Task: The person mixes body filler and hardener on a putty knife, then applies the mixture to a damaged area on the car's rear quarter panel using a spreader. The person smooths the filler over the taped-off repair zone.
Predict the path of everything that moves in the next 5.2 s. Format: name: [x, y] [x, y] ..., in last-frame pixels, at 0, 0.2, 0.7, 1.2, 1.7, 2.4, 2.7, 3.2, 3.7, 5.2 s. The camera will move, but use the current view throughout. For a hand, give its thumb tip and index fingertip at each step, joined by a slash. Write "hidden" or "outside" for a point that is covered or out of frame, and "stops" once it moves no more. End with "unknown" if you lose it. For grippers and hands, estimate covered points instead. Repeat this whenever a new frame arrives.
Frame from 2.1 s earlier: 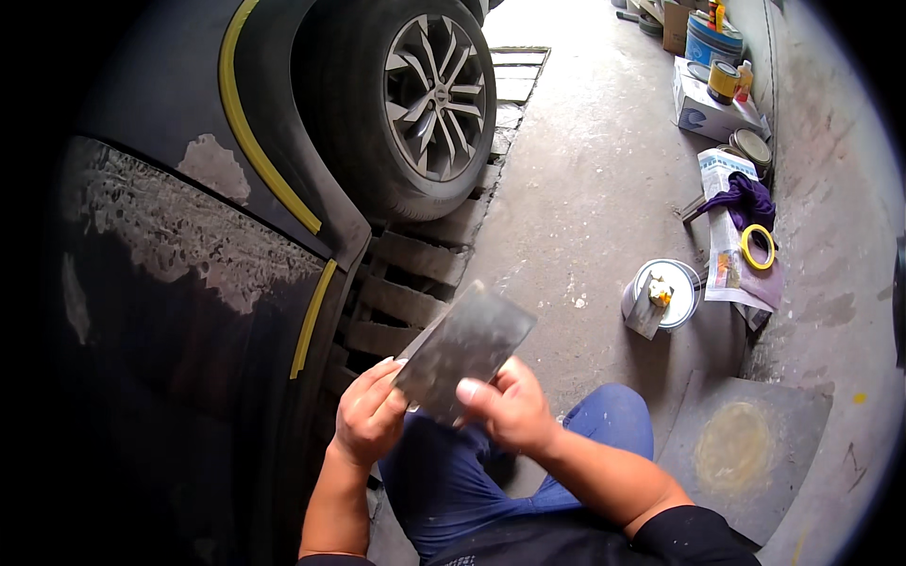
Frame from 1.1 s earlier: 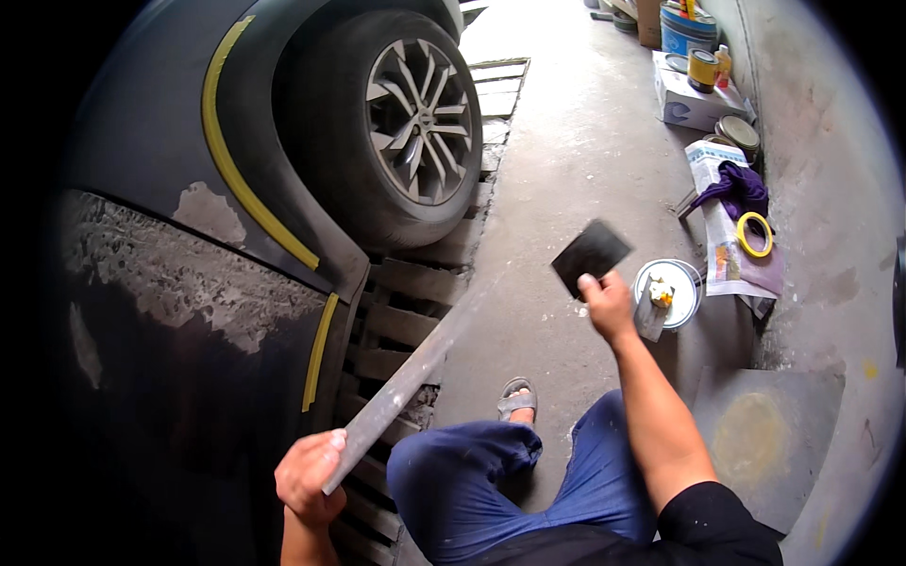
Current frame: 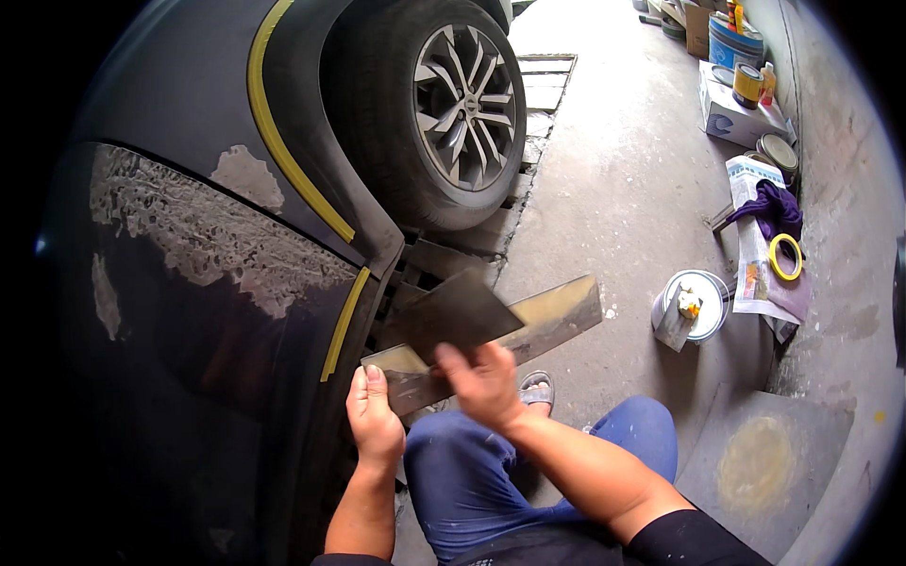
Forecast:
small rectangular steel scraper: [456, 320] [548, 296] [627, 302] [772, 411] [768, 514] [760, 496] [755, 462] [747, 445] [707, 377] [489, 368]
long steel spreader blade: [488, 340] [456, 342] [429, 335] [657, 339] [783, 347] [795, 372] stops
steel putty knife with yellow filler: [678, 317] [678, 317] [678, 317] [678, 317] [678, 317] [678, 317] [678, 317] [677, 307] [684, 278] [405, 389]
left hand: [372, 368]/[392, 362] [341, 373]/[359, 366] [309, 356]/[328, 354] [665, 301]/[663, 298] [814, 347]/[818, 349] [737, 346]/[728, 345] [643, 317]/[630, 314] [665, 318]/[667, 309] [662, 314]/[675, 275] [392, 399]/[394, 364]
right hand: [448, 348]/[450, 347] [532, 313]/[532, 316] [614, 319]/[612, 320] [752, 425]/[753, 416] [752, 516]/[754, 510] [746, 503]/[746, 497] [740, 474]/[741, 467] [741, 460]/[739, 453] [718, 397]/[726, 363] [512, 371]/[473, 356]

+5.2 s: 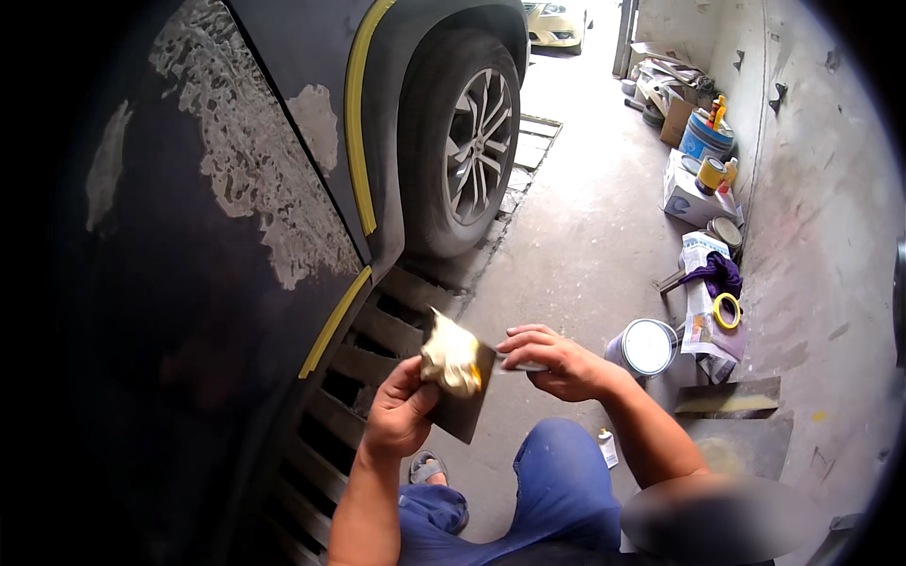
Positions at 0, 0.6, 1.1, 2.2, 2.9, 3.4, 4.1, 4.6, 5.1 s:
small rectangular steel scraper: [521, 365] [452, 355] hidden [496, 371] [500, 289] [481, 322] [450, 323] [461, 315] [501, 346]
steel putty knife with yellow filler: [457, 375] [408, 340] [416, 341] [433, 336] [449, 344] [449, 369] [429, 324] [446, 374] [444, 346]
left hand: [432, 388]/[438, 353] [412, 365]/[405, 342] [414, 362]/[405, 340] [427, 367]/[422, 327] [419, 354]/[452, 331] [404, 360]/[461, 346] [405, 342]/[435, 318] [390, 366]/[457, 346] [404, 361]/[438, 327]
right hand: [537, 369]/[512, 352] [484, 381]/[465, 344] [494, 387]/[465, 362] [506, 369]/[506, 346] [521, 300]/[506, 261] [514, 345]/[470, 323] [490, 349]/[457, 323] [518, 335]/[475, 323] [520, 347]/[511, 319]

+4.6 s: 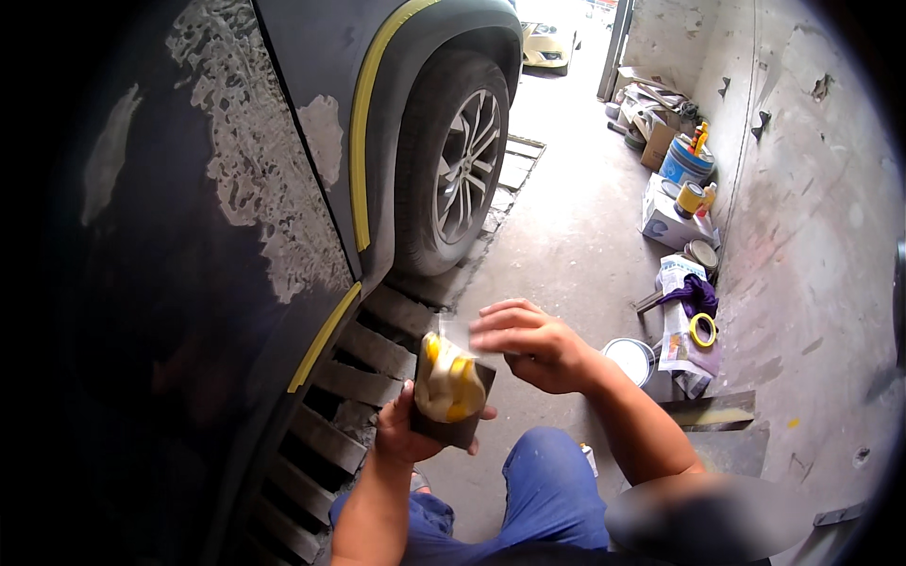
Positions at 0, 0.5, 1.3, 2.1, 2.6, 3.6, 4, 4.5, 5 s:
small rectangular steel scraper: [464, 334] [499, 363] [520, 341] [503, 379] [493, 403] [460, 366] [484, 348] [537, 331] [520, 354]
steel putty knife with yellow filler: [452, 391] [448, 364] [452, 399] [462, 390] [459, 360] [432, 351] [442, 365] [430, 372] [459, 384]
left hand: [395, 382]/[459, 364] [408, 378]/[439, 345] [404, 388]/[468, 382] [419, 375]/[471, 369] [434, 391]/[461, 351] [405, 364]/[438, 337] [405, 373]/[448, 350] [382, 375]/[439, 344] [432, 385]/[466, 365]
right hand: [517, 353]/[480, 342] [517, 364]/[508, 338] [534, 360]/[520, 321] [540, 379]/[512, 368] [507, 401]/[498, 370] [499, 380]/[474, 359] [532, 387]/[494, 365] [557, 355]/[542, 323] [552, 362]/[527, 343]

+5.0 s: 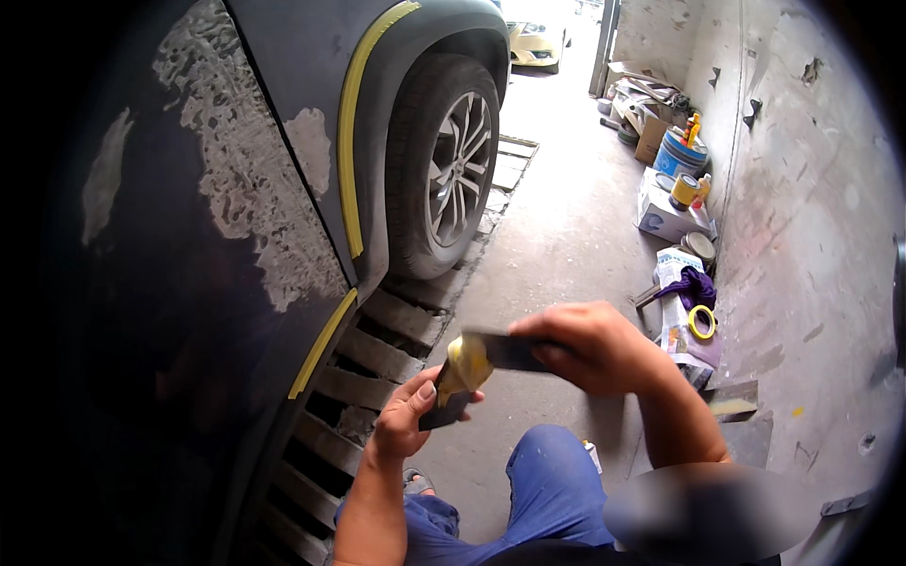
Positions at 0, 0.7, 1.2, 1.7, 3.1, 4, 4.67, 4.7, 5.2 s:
small rectangular steel scraper: [512, 352] [530, 340] [541, 341] [513, 343] [522, 407] [512, 368] [546, 331] [545, 350] [514, 377]
steel putty knife with yellow filler: [454, 383] [454, 406] [465, 403] [449, 367] [429, 361] [464, 360] [441, 367] [438, 364] [466, 362]
left hand: [427, 385]/[461, 365] [408, 398]/[469, 389] [428, 386]/[476, 387] [445, 405]/[443, 347] [433, 412]/[436, 341] [442, 390]/[465, 355] [398, 376]/[453, 355] [396, 372]/[447, 346] [455, 391]/[472, 360]
right hand: [545, 360]/[519, 341] [548, 355]/[538, 325] [556, 337]/[543, 313] [516, 369]/[523, 349] [533, 401]/[522, 377] [523, 343]/[509, 319] [542, 360]/[532, 333] [548, 368]/[538, 339] [525, 361]/[513, 334]

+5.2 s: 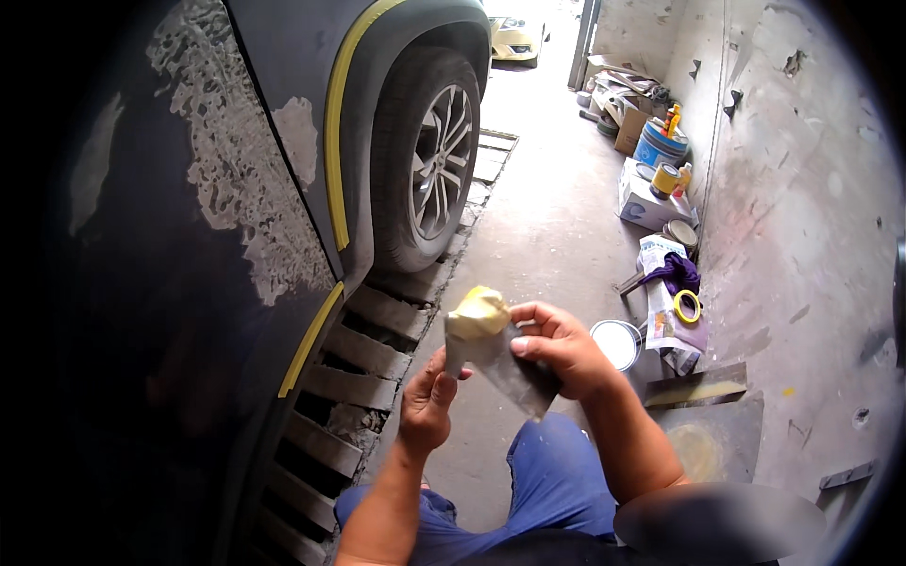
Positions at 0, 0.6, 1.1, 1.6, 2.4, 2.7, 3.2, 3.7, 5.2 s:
small rectangular steel scraper: [507, 361] [501, 325] [459, 330] [483, 323] [492, 370] [486, 343] [547, 350] [506, 378] [478, 325]
steel putty knife with yellow filler: [457, 348] [467, 375] [434, 334] [461, 381] [449, 388] [458, 394] [439, 360] [464, 350] [464, 381]
left hand: [449, 377]/[463, 347] [417, 365]/[475, 349] [412, 349]/[440, 324] [407, 369]/[468, 351] [411, 371]/[467, 362] [403, 382]/[472, 367] [396, 362]/[438, 336] [449, 379]/[470, 347] [408, 367]/[474, 350]
right hand: [517, 343]/[503, 318] [530, 344]/[504, 324] [508, 354]/[477, 332] [527, 350]/[496, 336] [549, 378]/[515, 373] [532, 362]/[503, 352] [556, 355]/[538, 320] [512, 363]/[496, 330] [532, 351]/[492, 337]

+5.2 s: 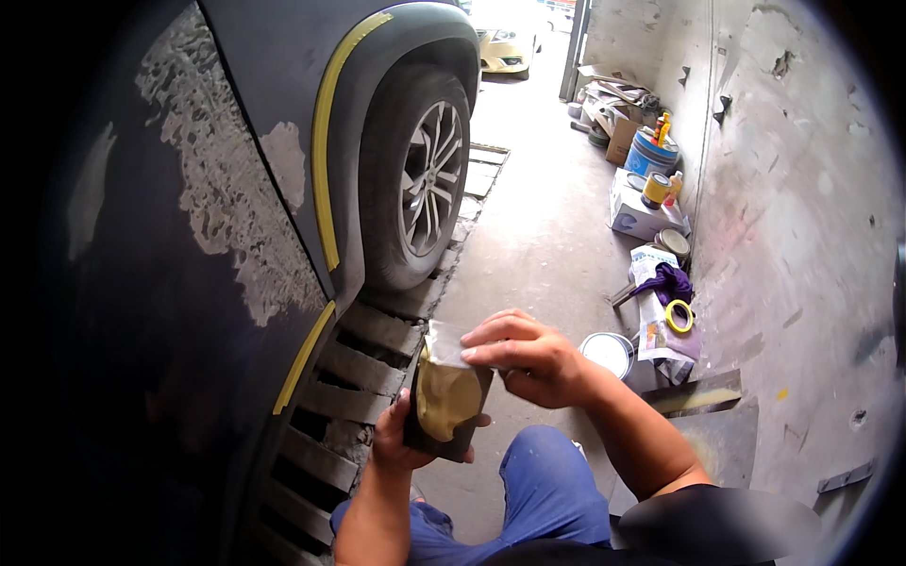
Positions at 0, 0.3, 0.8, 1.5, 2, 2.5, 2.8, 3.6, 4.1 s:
small rectangular steel scraper: [459, 347] [524, 383] [512, 347] [453, 373] [454, 358] [487, 408] [503, 349] [514, 404] [508, 339]
steel putty knife with yellow filler: [447, 400] [417, 369] [456, 380] [423, 361] [438, 404] [415, 364] [439, 379] [457, 415] [462, 402]
left hand: [393, 388]/[457, 370] [381, 380]/[423, 344] [432, 390]/[460, 368] [396, 371]/[429, 347] [384, 388]/[451, 369] [382, 379]/[420, 346] [406, 384]/[447, 366] [409, 395]/[473, 395] [422, 390]/[474, 385]
right hand: [513, 369]/[471, 358] [535, 390]/[521, 356] [536, 347]/[518, 308] [488, 390]/[461, 370] [512, 379]/[466, 370] [503, 399]/[491, 371] [524, 356]/[499, 335] [520, 387]/[481, 374] [527, 340]/[510, 316]

